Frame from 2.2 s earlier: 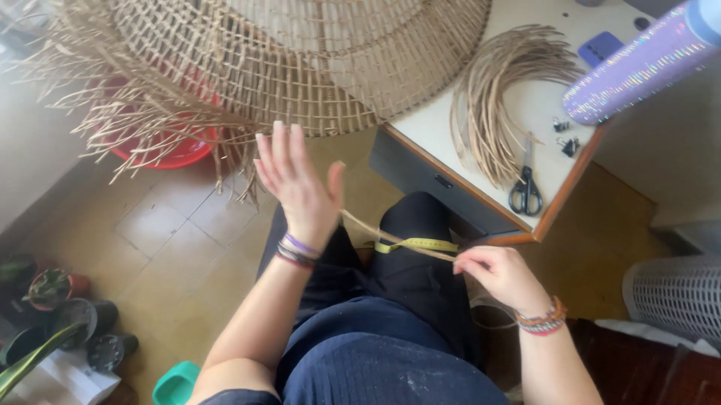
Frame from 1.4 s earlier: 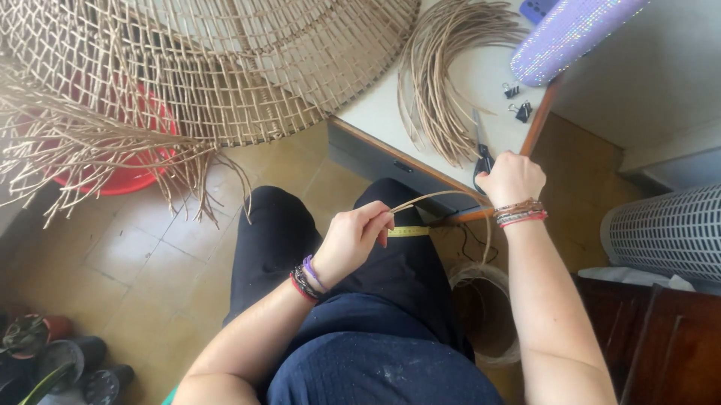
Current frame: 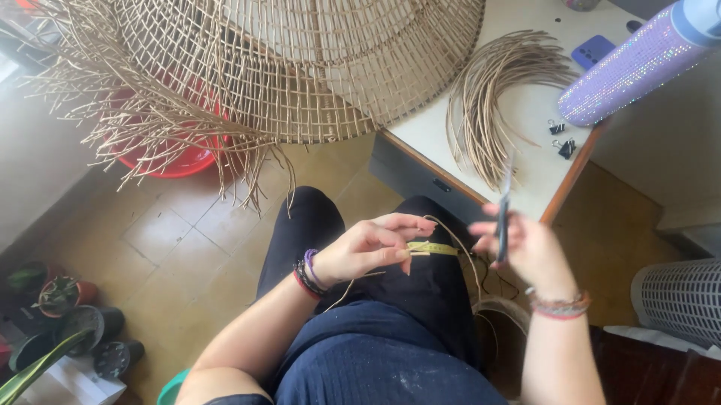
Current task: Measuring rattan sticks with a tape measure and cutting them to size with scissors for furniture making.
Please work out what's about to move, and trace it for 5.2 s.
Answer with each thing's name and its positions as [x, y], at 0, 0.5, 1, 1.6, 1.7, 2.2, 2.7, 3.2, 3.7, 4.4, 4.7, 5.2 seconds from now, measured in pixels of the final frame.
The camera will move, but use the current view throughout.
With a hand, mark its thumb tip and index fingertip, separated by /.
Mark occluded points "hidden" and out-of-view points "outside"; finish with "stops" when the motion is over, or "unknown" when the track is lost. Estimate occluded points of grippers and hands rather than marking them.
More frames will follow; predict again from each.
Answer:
black-handled scissors: [504, 214] [524, 160] [524, 160] [524, 160] [524, 160] [524, 160] [524, 168] [543, 209] [462, 239] [524, 190] [525, 174] [529, 172]
small bunch of rattan strands: [389, 261] [387, 254] [410, 208] [385, 193] [364, 182] [348, 249] [421, 235] [405, 210] [414, 238] [426, 235] [431, 240] [420, 211]
left hand: [406, 253]/[406, 271] [405, 252]/[405, 269] [411, 197]/[428, 196] [354, 140]/[364, 148] [305, 114]/[315, 121] [431, 246]/[439, 190] [430, 235]/[429, 243] [408, 208]/[408, 229] [424, 236]/[422, 248] [435, 236]/[439, 250] [437, 244]/[439, 261] [420, 194]/[436, 194]
right hand: [465, 245]/[471, 229] [505, 175]/[501, 166] [411, 222]/[402, 226] [416, 230]/[412, 248] [428, 243]/[425, 261] [437, 259]/[440, 265] [513, 195]/[529, 187] [526, 235]/[522, 219] [441, 276]/[441, 248] [509, 220]/[534, 197] [531, 192]/[534, 186] [434, 226]/[421, 228]

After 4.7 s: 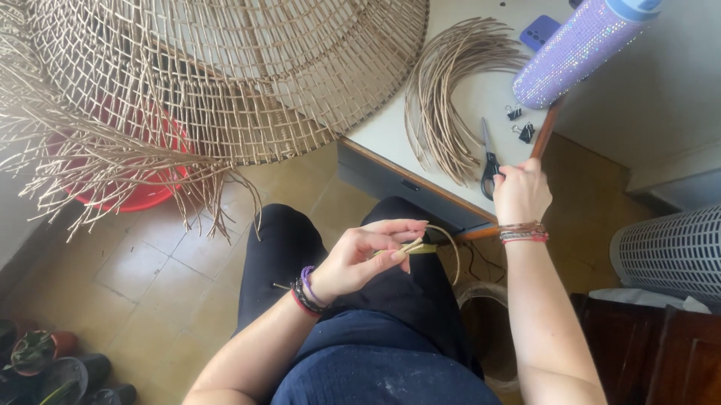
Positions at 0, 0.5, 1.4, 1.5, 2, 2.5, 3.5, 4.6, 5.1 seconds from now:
black-handled scissors: [490, 162] [491, 163] [491, 163] [491, 163] [491, 163] [490, 159] [416, 238] [461, 202] [490, 163]
small bunch of rattan strands: [397, 251] [385, 220] [327, 195] [325, 201] [352, 265] [388, 229] [376, 242] [389, 248] [392, 258]
left hand: [403, 254]/[408, 271] [381, 203]/[398, 201] [247, 143]/[262, 137] [237, 150]/[249, 140] [435, 278]/[437, 232] [398, 226]/[398, 236] [380, 233]/[381, 257] [387, 251]/[391, 270] [389, 261]/[392, 280]
right hand: [498, 179]/[501, 173] [403, 232]/[390, 235] [414, 253]/[409, 269] [422, 254]/[419, 269] [426, 265]/[430, 270] [492, 184]/[507, 182] [410, 276]/[407, 248] [443, 236]/[455, 210] [493, 170]/[496, 163]

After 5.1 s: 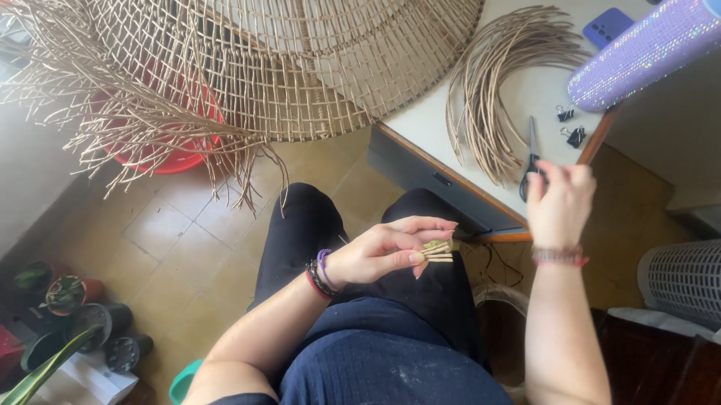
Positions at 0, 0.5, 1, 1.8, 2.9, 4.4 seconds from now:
black-handled scissors: [533, 164] [533, 164] [533, 164] [533, 164] [569, 164] [509, 233]
small bunch of rattan strands: [422, 254] [403, 213] [416, 211] [388, 234] [411, 217] [422, 234]
left hand: [420, 257]/[419, 277] [403, 191]/[418, 199] [419, 196]/[434, 201] [311, 139]/[286, 113] [418, 223]/[411, 235] [425, 235]/[422, 254]
right hand: [534, 173]/[538, 166] [424, 226]/[415, 232] [418, 219]/[414, 232] [438, 266]/[434, 281] [561, 202]/[573, 181] [484, 241]/[476, 227]

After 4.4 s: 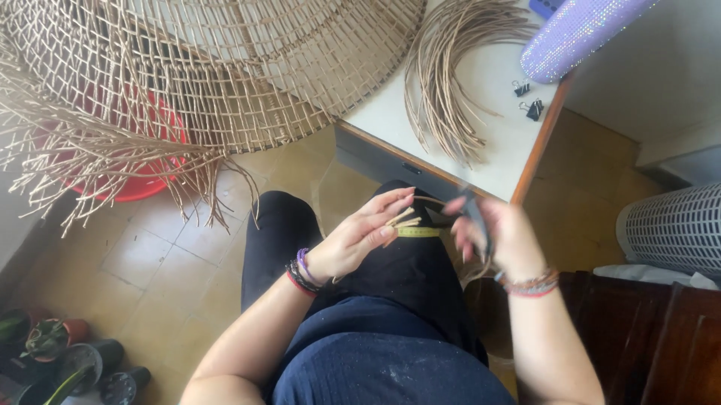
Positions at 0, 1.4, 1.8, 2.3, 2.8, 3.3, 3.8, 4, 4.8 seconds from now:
black-handled scissors: [473, 214] [498, 146] [498, 146] [498, 146] [498, 140] [465, 243] [432, 237] [434, 244] [498, 142]
small bunch of rattan strands: [389, 227] [375, 202] [327, 188] [351, 254] [409, 211] [371, 220] [399, 241] [404, 252] [378, 224]
left hand: [392, 228]/[393, 247] [372, 186]/[387, 197] [221, 127]/[246, 124] [437, 287]/[439, 217] [414, 212]/[413, 227] [381, 206]/[386, 227] [399, 243]/[393, 265] [398, 253]/[401, 277] [390, 214]/[394, 237]
right hand: [454, 224]/[446, 212] [380, 230]/[378, 236] [409, 243]/[410, 264] [436, 267]/[437, 266] [492, 166]/[513, 163] [467, 292]/[458, 263] [426, 274]/[421, 245] [442, 279]/[430, 270] [471, 172]/[459, 157]

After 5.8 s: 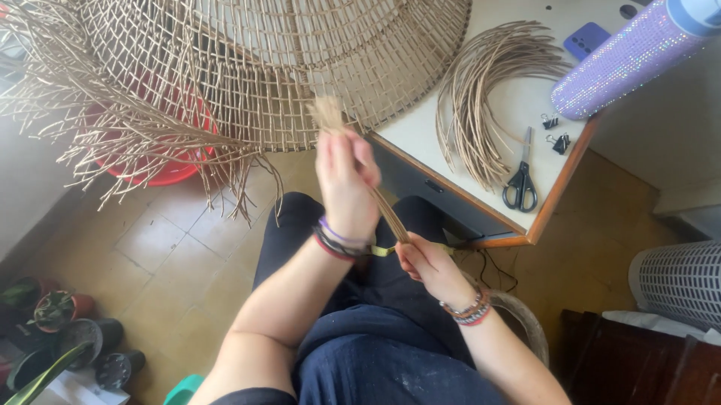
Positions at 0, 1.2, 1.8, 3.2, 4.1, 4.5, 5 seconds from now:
black-handled scissors: [523, 174] [522, 171] [485, 261] [528, 161] stops
small bunch of rattan strands: [372, 191] [427, 224] [397, 225] [413, 230] [398, 211] [355, 183] [400, 283]
left hand: [333, 132]/[353, 140] [432, 229]/[426, 241] [404, 224]/[401, 239] [419, 235]/[414, 255] [392, 193]/[406, 202] [282, 115]/[303, 120] [371, 220]/[375, 186]
right hand: [403, 240]/[404, 261] [512, 194]/[531, 194] [476, 303]/[471, 274] [529, 185]/[540, 171] [401, 238]/[400, 219] [420, 252]/[416, 266] [431, 280]/[441, 295]

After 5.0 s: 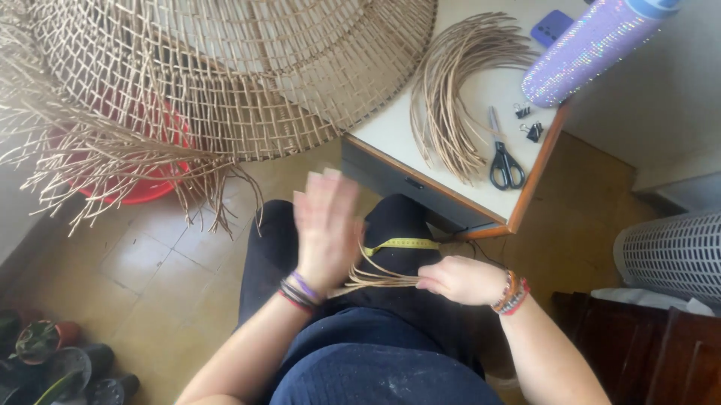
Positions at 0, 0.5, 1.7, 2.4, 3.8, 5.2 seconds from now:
black-handled scissors: [501, 153] [501, 153] [496, 281] [507, 159] [500, 162] [500, 162]
small bunch of rattan strands: [389, 280] [420, 226] [457, 267] [410, 209] hidden hidden
large bundle of cut rattan sticks: [439, 82] [439, 82] [439, 82] [439, 82] [418, 96] [359, 212]
left hand: [354, 219]/[355, 186] [430, 233]/[423, 237] [460, 269]/[456, 279] [464, 173]/[464, 179] [430, 68]/[428, 51] [343, 240]/[343, 210]
right hand: [419, 275]/[430, 289] [484, 181]/[487, 177] [478, 301]/[465, 291] [503, 181]/[516, 172] [429, 247]/[431, 246] [412, 220]/[409, 211]

